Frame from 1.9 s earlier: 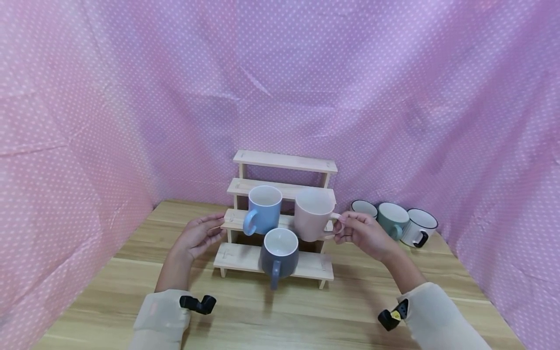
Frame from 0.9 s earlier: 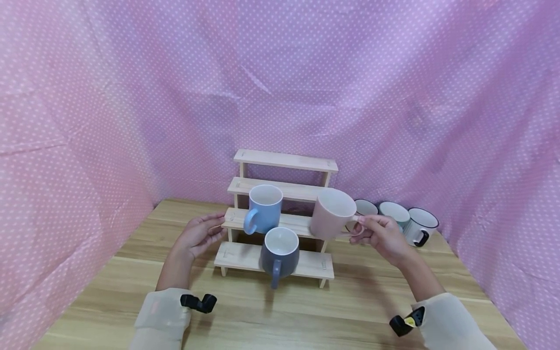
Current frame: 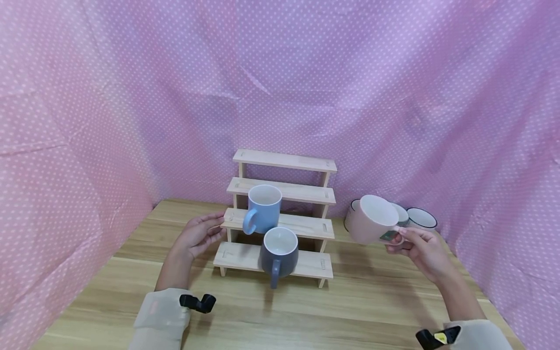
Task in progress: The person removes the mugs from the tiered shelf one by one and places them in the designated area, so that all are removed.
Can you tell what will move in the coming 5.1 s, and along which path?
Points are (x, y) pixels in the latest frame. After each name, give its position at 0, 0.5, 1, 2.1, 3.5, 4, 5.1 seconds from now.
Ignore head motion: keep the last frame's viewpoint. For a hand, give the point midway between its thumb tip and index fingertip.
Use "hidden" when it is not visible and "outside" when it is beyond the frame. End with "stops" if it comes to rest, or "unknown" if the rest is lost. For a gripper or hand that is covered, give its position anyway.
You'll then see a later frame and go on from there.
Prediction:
pink mug: (374, 220) (391, 226) (404, 231) (431, 242) (438, 254) stops
right hand: (400, 239) (416, 246) (427, 251) (455, 267) (458, 275) (461, 276) (454, 253)

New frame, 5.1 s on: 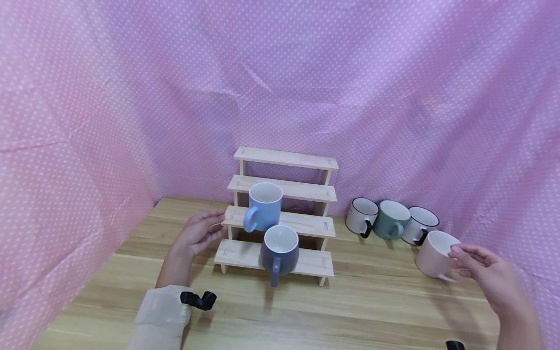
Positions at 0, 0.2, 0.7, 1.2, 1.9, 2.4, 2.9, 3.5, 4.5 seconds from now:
right hand: (456, 253) (435, 246) (385, 232) (336, 228) (279, 230) (253, 229) (247, 233) (248, 229) (252, 227)

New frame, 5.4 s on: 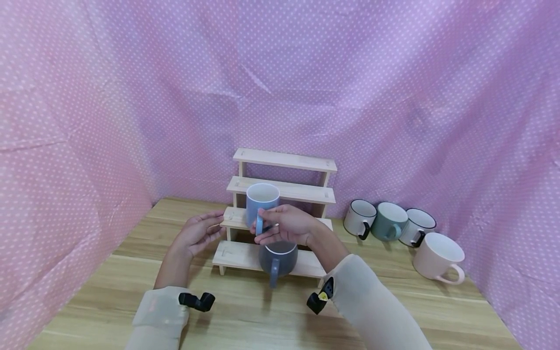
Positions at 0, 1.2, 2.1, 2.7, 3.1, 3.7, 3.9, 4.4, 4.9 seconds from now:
light blue mug: (263, 206) (257, 200) (305, 185) (356, 191) (388, 206) (413, 234) (416, 237) (413, 246) (407, 253)
right hand: (252, 221) (250, 221) (299, 209) (353, 216) (385, 230) (414, 258) (420, 263) (419, 271) (416, 276)

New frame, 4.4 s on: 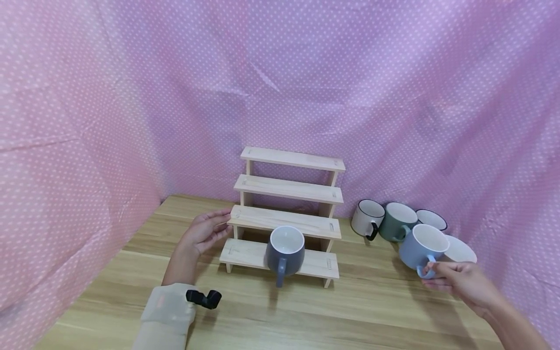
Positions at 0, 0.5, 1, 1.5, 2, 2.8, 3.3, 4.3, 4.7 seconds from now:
light blue mug: (423, 248) (418, 255) stops
right hand: (430, 273) (426, 279) (424, 279) (424, 280) (427, 279) (413, 253) (372, 254) (311, 279) (295, 291)

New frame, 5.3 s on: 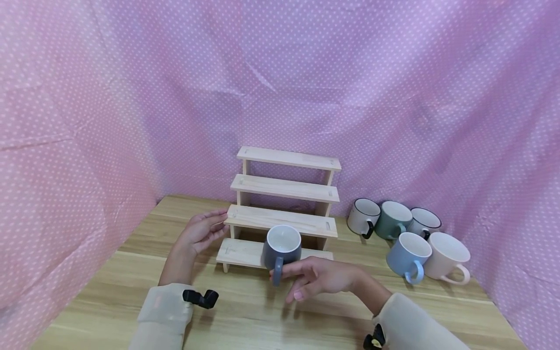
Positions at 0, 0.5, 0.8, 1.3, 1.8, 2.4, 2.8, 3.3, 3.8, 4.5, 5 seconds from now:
dark gray mug: (282, 249) (282, 249) (283, 250) (287, 250) (291, 251) (296, 252) (299, 255) (316, 246) (352, 231) (378, 233) (378, 240)
right hand: (281, 290) (281, 286) (287, 285) (302, 277) (315, 271) (320, 267) (325, 266) (345, 262) (384, 254) (397, 257) (392, 261)

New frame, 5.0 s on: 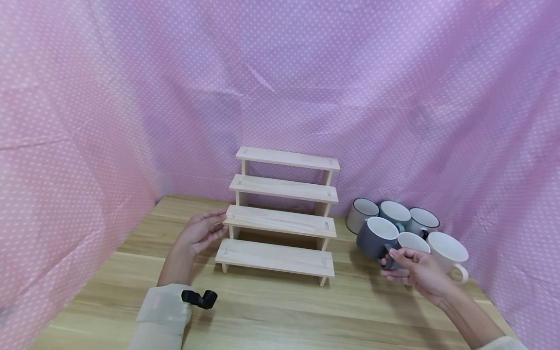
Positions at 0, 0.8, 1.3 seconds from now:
right hand: (391, 261) (382, 265) (380, 267)

